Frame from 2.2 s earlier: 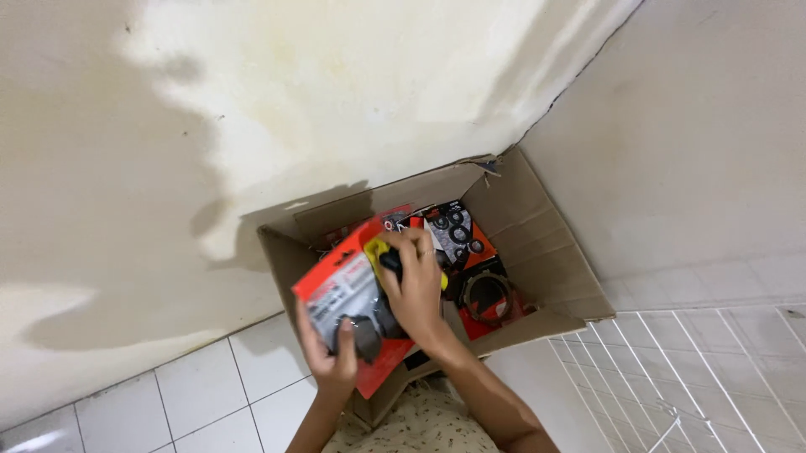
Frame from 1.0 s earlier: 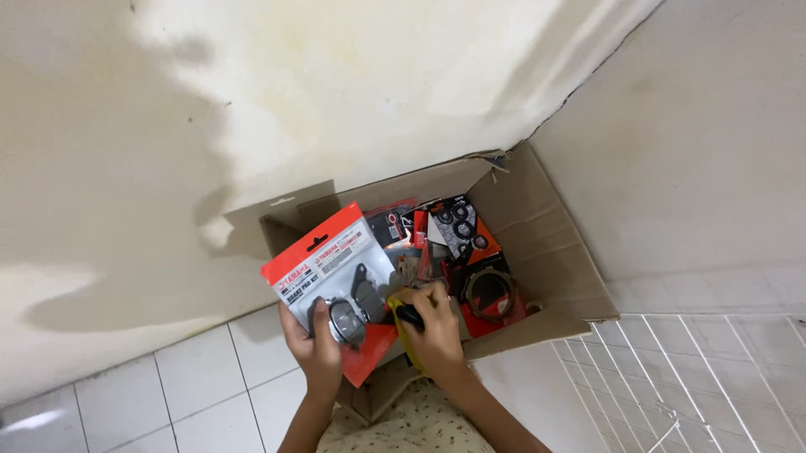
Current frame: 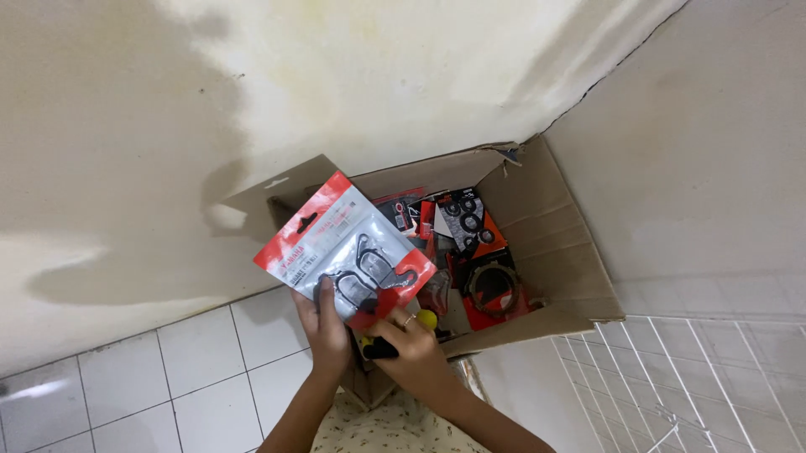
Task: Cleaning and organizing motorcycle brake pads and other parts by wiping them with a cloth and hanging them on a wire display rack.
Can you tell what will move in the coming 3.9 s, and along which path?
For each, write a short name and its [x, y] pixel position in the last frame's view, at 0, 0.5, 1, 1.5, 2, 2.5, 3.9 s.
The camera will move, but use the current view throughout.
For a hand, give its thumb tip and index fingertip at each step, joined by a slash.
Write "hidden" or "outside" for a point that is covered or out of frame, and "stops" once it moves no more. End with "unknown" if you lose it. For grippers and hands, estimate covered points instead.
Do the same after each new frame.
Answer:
red Yamaha brake pad package: [345, 257] [356, 258] [353, 283] [333, 266] [379, 295] [387, 305] [371, 293]
yellow and black cloth: [383, 342] [345, 313] [372, 314] [398, 318] [363, 294] [369, 273] [381, 310]
left hand: [327, 283]/[310, 261] [300, 297]/[325, 271] [311, 293]/[308, 269] [297, 287]/[292, 267] [339, 301]/[323, 271] [354, 305]/[338, 274] [331, 300]/[319, 271]
right hand: [372, 351]/[373, 332] [337, 319]/[335, 298] [364, 303]/[362, 280] [394, 303]/[396, 284] [352, 280]/[350, 256] [359, 259]/[366, 234] [372, 313]/[372, 288]

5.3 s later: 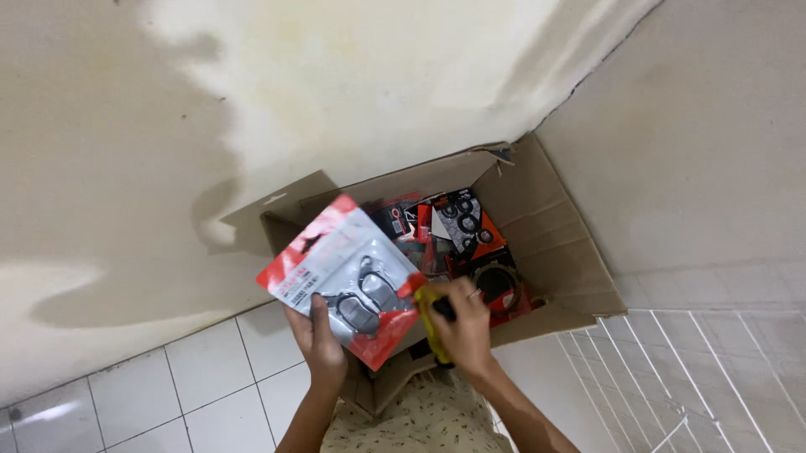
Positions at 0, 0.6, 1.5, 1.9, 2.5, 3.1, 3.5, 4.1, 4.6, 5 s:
red Yamaha brake pad package: [345, 282] [360, 262] [311, 285] [317, 286] [315, 286] [314, 280] [311, 281] [304, 281] [325, 285] [345, 275]
yellow and black cloth: [433, 320] [435, 318] [431, 302] [413, 308] [393, 335] [389, 330] [357, 361] [355, 360] [344, 364] [364, 342]
left hand: [315, 302]/[304, 280] [392, 314]/[354, 267] [271, 338]/[304, 288] [286, 343]/[316, 302] [275, 330]/[310, 288] [272, 329]/[308, 284] [280, 330]/[309, 292] [272, 328]/[302, 288] [292, 331]/[324, 299] [304, 320]/[337, 294]
right hand: [422, 303]/[431, 290] [417, 301]/[420, 296] [417, 301]/[418, 278] [402, 295]/[403, 276] [389, 328]/[383, 317] [380, 312]/[381, 299] [351, 365]/[348, 346] [345, 355]/[342, 341] [334, 345]/[335, 335] [364, 325]/[364, 306]

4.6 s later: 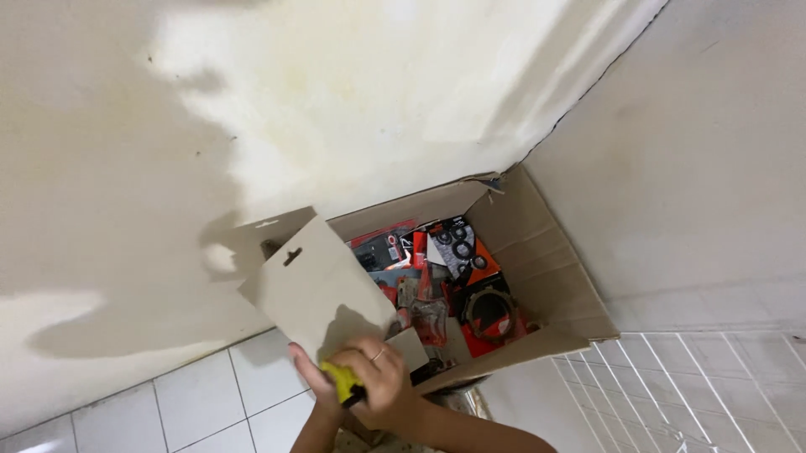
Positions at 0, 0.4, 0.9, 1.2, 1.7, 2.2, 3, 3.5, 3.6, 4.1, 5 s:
red Yamaha brake pad package: [322, 302] [342, 292] [337, 285] [334, 285] [375, 300] [372, 302] [359, 301] [306, 301] [301, 296] [311, 297] [299, 298]
yellow and black cloth: [343, 381] [363, 359] [348, 359] [349, 311] [374, 305] [364, 306] [377, 270] [397, 316] [390, 334] [396, 326] [366, 321]
left hand: [289, 349]/[321, 316] [301, 338]/[334, 311] [303, 340]/[341, 327] [308, 332]/[340, 305] [356, 324]/[370, 297] [357, 329]/[358, 294] [340, 333]/[340, 300] [276, 354]/[304, 308] [263, 355]/[300, 301] [269, 337]/[308, 294] [264, 337]/[288, 293]
right hand: [332, 362]/[334, 351] [363, 342]/[362, 323] [340, 332]/[346, 317] [347, 294]/[347, 270] [367, 271]/[362, 263] [350, 260]/[357, 265] [361, 231]/[373, 227] [401, 293]/[405, 270] [402, 317]/[410, 287] [377, 351]/[380, 315] [360, 334]/[355, 298]

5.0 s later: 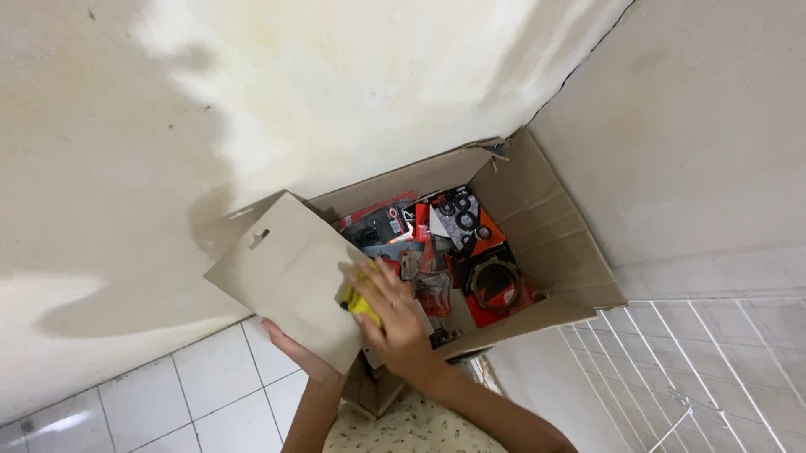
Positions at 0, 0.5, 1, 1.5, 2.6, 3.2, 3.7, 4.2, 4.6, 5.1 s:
red Yamaha brake pad package: [297, 282] [327, 274] [331, 273] [370, 290] [325, 289] [313, 277] [422, 363] outside outside outside
yellow and black cloth: [364, 303] [342, 286] [342, 258] [357, 265] [396, 293] [340, 354] [493, 275] stops
left hand: [263, 321]/[286, 276] [295, 323]/[325, 280] [314, 315]/[341, 291] [353, 315]/[348, 283] [285, 319]/[317, 291] [280, 310]/[316, 299] unknown
right hand: [358, 316]/[352, 280] [331, 308]/[321, 267] [339, 273]/[336, 252] [362, 271]/[355, 238] [393, 308]/[388, 274] [368, 379]/[347, 360] [440, 359]/[438, 342] outside outside outside

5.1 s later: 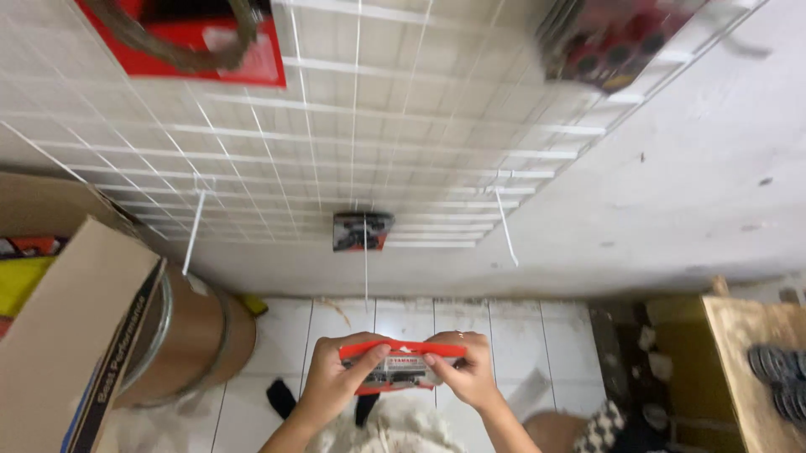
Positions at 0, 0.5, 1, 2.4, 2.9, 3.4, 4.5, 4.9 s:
red Yamaha brake pad package: [398, 370] [326, 389] hidden hidden hidden hidden hidden hidden
yellow and black cloth: [20, 283] [20, 283] [20, 283] [20, 283] [20, 283] [20, 283] outside [64, 244]
black and orange oil seal pack: [25, 248] [25, 248] [25, 248] [25, 248] [25, 248] [25, 248] [25, 248] [16, 261]
left hand: [384, 348]/[388, 349] [297, 388]/[296, 368] unknown
right hand: [425, 362]/[428, 355] [338, 384]/[340, 371] unknown

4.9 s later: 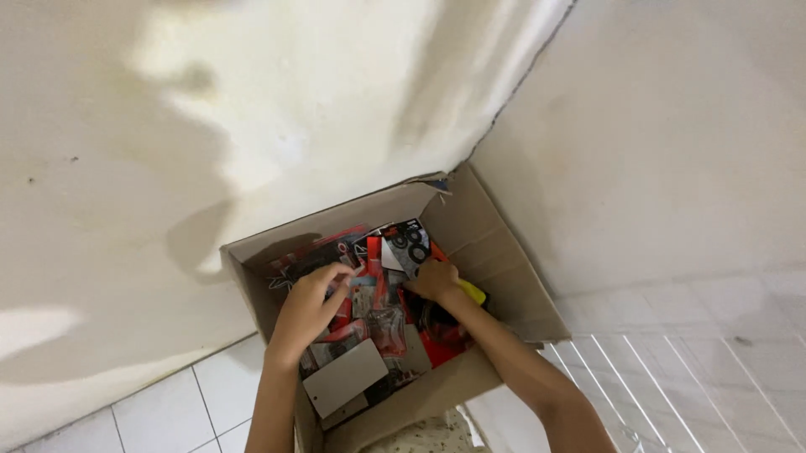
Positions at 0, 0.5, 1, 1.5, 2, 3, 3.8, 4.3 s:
yellow and black cloth: [469, 293] [472, 317] [402, 349] [358, 364] [374, 335] [409, 335] [337, 350] [339, 350]
black and orange oil seal pack: [414, 250] [373, 268] [324, 304] [306, 309] [302, 321] [300, 313] [307, 315] [310, 320]
left hand: [350, 282]/[352, 274] [346, 288]/[341, 265] [272, 281]/[283, 237] [298, 298]/[319, 252] [253, 325]/[307, 238] [238, 308]/[287, 238] [258, 300]/[301, 247] [261, 299]/[304, 251]
right hand: [403, 285]/[428, 276] [396, 300]/[395, 298] [353, 358]/[346, 335] [337, 383]/[336, 327] [363, 321]/[366, 304] [398, 336]/[394, 302] [342, 361]/[332, 323] [347, 368]/[329, 334]

